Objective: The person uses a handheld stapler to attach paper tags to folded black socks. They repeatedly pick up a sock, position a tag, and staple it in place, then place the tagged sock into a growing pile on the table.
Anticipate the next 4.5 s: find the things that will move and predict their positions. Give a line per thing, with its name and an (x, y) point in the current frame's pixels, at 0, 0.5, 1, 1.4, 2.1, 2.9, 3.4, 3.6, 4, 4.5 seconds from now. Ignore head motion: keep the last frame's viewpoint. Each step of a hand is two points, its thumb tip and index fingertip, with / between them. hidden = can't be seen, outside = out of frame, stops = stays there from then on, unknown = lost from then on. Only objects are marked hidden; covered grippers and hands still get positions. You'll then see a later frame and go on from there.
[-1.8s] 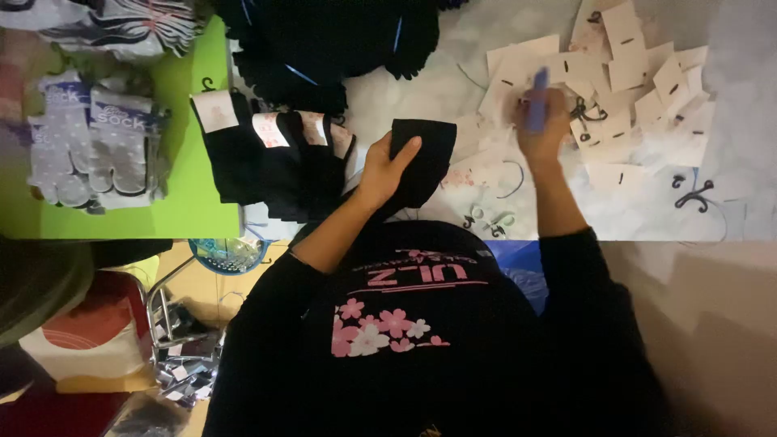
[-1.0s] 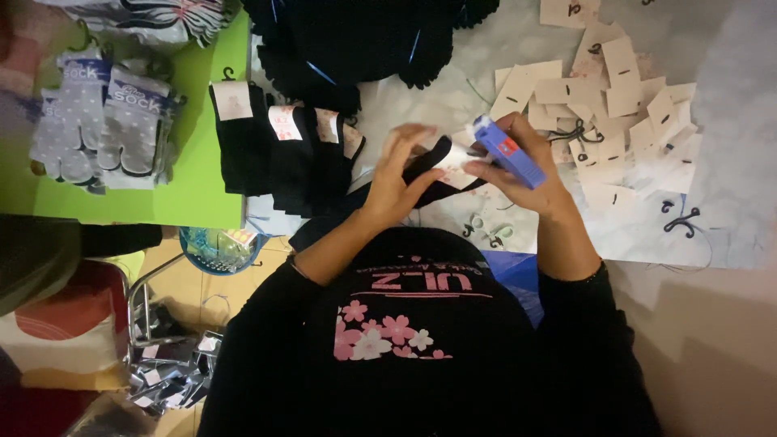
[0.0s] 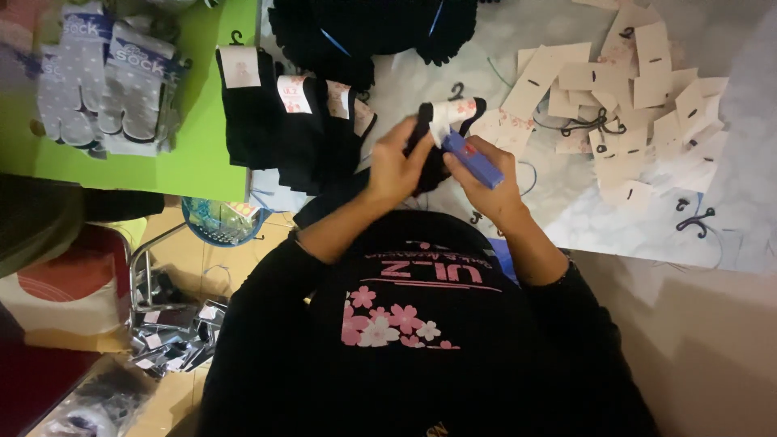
blue tagging gun: (472, 160) (479, 162) (529, 163) (463, 150) (467, 157) (558, 193) (569, 111) (621, 137) (625, 142) (581, 135)
black sock pair: (435, 148) (440, 149) (411, 138) (290, 122) (297, 126) stops
black sock pair: hidden hidden hidden hidden (425, 172) (473, 155) (421, 158) (390, 144) (427, 152) (430, 163)
floral paper tag: (452, 115) (446, 111) (415, 101) (287, 81) stops
left hand: (433, 131)/(430, 119) (440, 145)/(451, 127) (397, 117)/(395, 105) (288, 95)/(267, 56) (429, 158)/(430, 158) (445, 173)/(448, 172) (399, 180)/(411, 161) (380, 154)/(383, 137) (427, 140)/(428, 137) (431, 145)/(432, 145)
right hand: (446, 156)/(455, 160) (448, 151)/(462, 155) (515, 154)/(493, 149) (450, 158)/(468, 161) (444, 170)/(459, 159) (590, 185)/(574, 172) (565, 110)/(589, 84) (601, 137)/(621, 142) (619, 141)/(620, 145) (574, 141)/(576, 130)

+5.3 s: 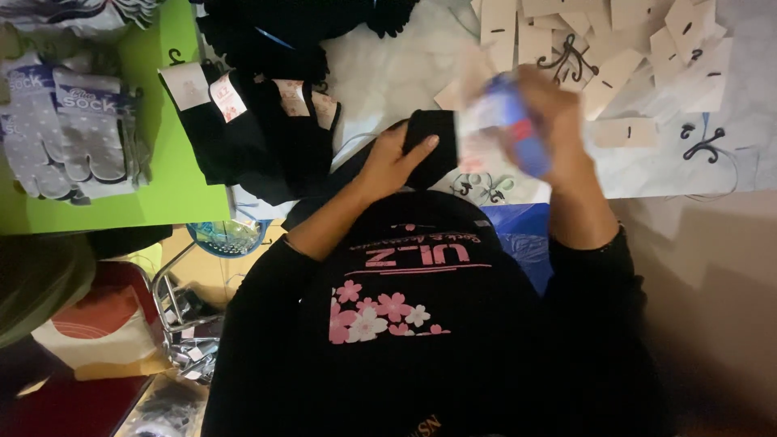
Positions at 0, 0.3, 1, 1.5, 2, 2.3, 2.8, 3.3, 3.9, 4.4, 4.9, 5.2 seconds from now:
blue tagging gun: (515, 124) (494, 124) (461, 150) (454, 141) (447, 144) (457, 145) (470, 128) (522, 92) (457, 131) (608, 92) (441, 178) (640, 104)
black sock pair: (431, 148) (421, 155) (407, 131) (406, 135) (399, 140) (402, 149) (202, 128) (180, 157) stops
black sock pair: hidden hidden hidden hidden hidden hidden hidden (401, 155) (411, 151) (467, 120) (430, 129) (389, 132)
floral paper tag: (476, 115) (441, 143) (410, 94) (417, 100) (396, 101) (403, 114) (174, 82) (152, 113) stops
left hand: (434, 140)/(432, 135) (427, 152)/(437, 142) (406, 109)/(401, 108) (403, 127)/(399, 128) (407, 131)/(414, 110) (400, 129)/(405, 113) (252, 76)/(218, 62) (403, 139)/(405, 133) (408, 148)/(413, 131) (373, 192)/(371, 185) (417, 143)/(424, 136) (387, 168)/(393, 136)
right hand: (479, 129)/(483, 99) (448, 145)/(459, 124) (433, 153)/(450, 146) (419, 145)/(436, 147) (424, 138)/(424, 156) (430, 145)/(435, 160) (452, 135)/(479, 129) (505, 98)/(527, 89) (430, 145)/(442, 149) (565, 74)/(580, 75) (430, 169)/(438, 159) (619, 97)/(644, 101)

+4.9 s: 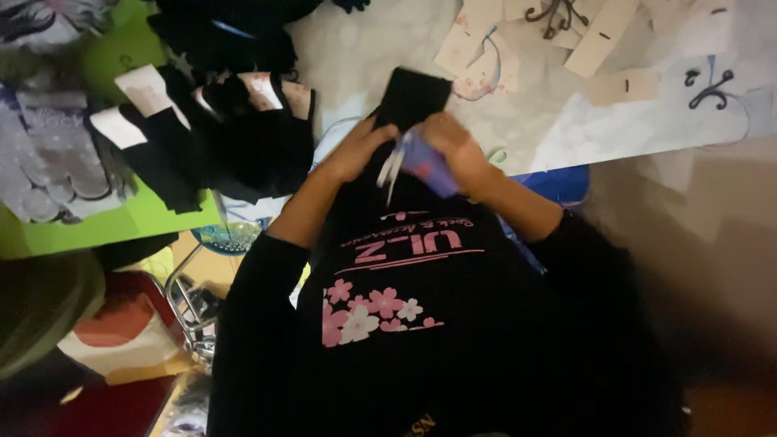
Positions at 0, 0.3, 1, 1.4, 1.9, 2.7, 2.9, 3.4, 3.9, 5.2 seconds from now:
blue tagging gun: (425, 163) (636, 55) (575, 90) (561, 75) (472, 127) (468, 120) (439, 135) (429, 135) (425, 135) (456, 97)
black sock pair: (408, 112) (368, 119) (376, 125) (391, 130) (399, 140) (392, 131) (380, 123) (376, 128) (370, 139) (214, 168)
floral paper tag: hidden hidden (532, 79) (521, 76) (432, 123) (395, 96) (379, 86) (382, 95) (365, 99) (174, 130)
left hand: (395, 129)/(404, 120) (369, 157)/(372, 123) (374, 116)/(373, 110) (383, 114)/(385, 116) (417, 134)/(415, 113) (381, 113)/(372, 117) (369, 108)/(363, 95) (400, 126)/(374, 97) (379, 130)/(379, 112) (402, 136)/(395, 113)
right hand: (413, 155)/(420, 143) (613, 51)/(640, 52) (553, 80)/(554, 87) (543, 71)/(545, 65) (440, 112)/(432, 105) (438, 129)/(448, 116) (413, 140)/(434, 143) (401, 145)/(414, 141) (412, 108)/(413, 151) (415, 123)/(414, 96)

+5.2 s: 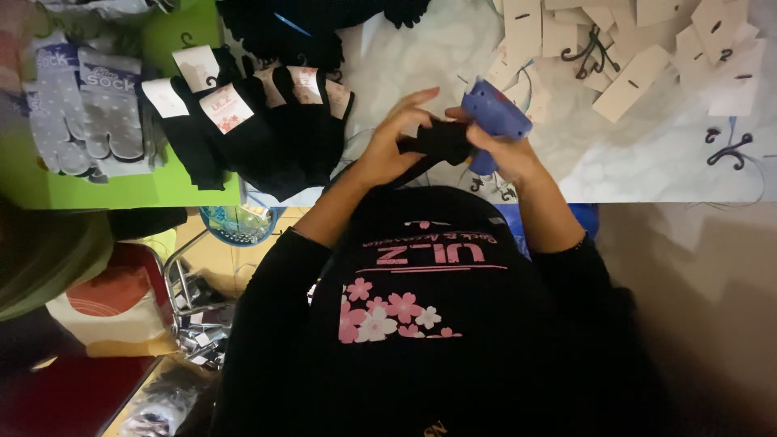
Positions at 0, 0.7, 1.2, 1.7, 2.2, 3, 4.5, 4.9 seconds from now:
blue tagging gun: (493, 118) (527, 152) (518, 25) (537, 19) (516, 72) (541, 83) (434, 135) (449, 130)
black sock pair: (437, 141) (456, 124) (415, 137) (392, 121) (425, 112) (408, 118) (395, 124) (398, 121)
floral paper tag: hidden hidden hidden (519, 12) (469, 58) (508, 59) (408, 91) (401, 82)
left hand: (435, 147)/(433, 124) (427, 171)/(432, 150) (409, 167)/(417, 131) (395, 141)/(384, 104) (425, 97)/(423, 88) (407, 113)/(401, 111) (391, 113)/(389, 119) (409, 116)/(409, 98)
right hand: (450, 136)/(452, 112) (543, 138)/(539, 116) (501, 38)/(526, 23) (533, 34)/(559, 6) (478, 79)/(488, 60) (502, 68)/(514, 56) (414, 136)/(429, 138) (420, 128)/(436, 138)

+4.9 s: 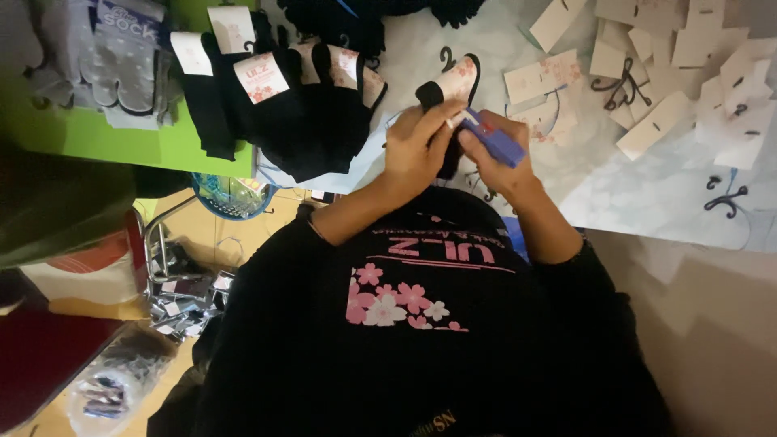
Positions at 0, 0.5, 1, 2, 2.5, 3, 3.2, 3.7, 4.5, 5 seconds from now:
blue tagging gun: (492, 138) (490, 133) (495, 99) (582, 116) stops
black sock pair: (444, 121) (398, 125) (216, 97) hidden hidden hidden hidden hidden hidden hidden
floral paper tag: (456, 83) (383, 77) (192, 57) hidden hidden hidden hidden hidden hidden hidden
stack of tagged black socks: (317, 119) (317, 119) (296, 118) (259, 296) hidden hidden hidden hidden hidden hidden
tied bundle of black socks: (334, 21) (334, 21) (334, 21) (334, 21) (334, 21) (368, 13) (386, 9) (439, 168) (417, 152) (417, 153)
left hand: (457, 118)/(462, 100) (373, 97)/(349, 72) (217, 76)/(173, 69) (220, 288)/(217, 276) (329, 58)/(310, 29) unknown
right hand: (458, 131)/(471, 143) (460, 135)/(472, 134) (480, 111)/(501, 75) (301, 246)/(301, 218) (498, 126)/(519, 96) (543, 145)/(566, 127) (497, 195)/(495, 173) (514, 130)/(523, 109) (519, 141)/(515, 133) (521, 134)/(517, 139)

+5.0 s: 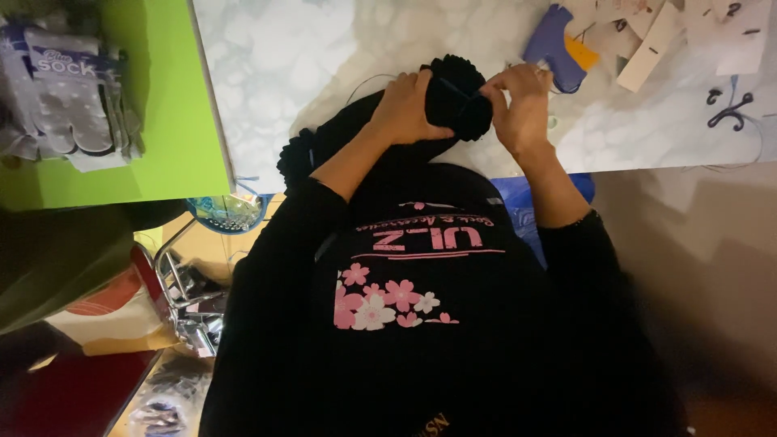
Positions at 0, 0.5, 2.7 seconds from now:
tied bundle of black socks: (382, 130) (381, 131) (351, 84)
left hand: (453, 136)/(431, 73) (450, 144)/(434, 79) (309, 104)/(299, 85)
right hand: (487, 86)/(484, 93) (478, 82)/(481, 90) (373, 78)/(383, 71)

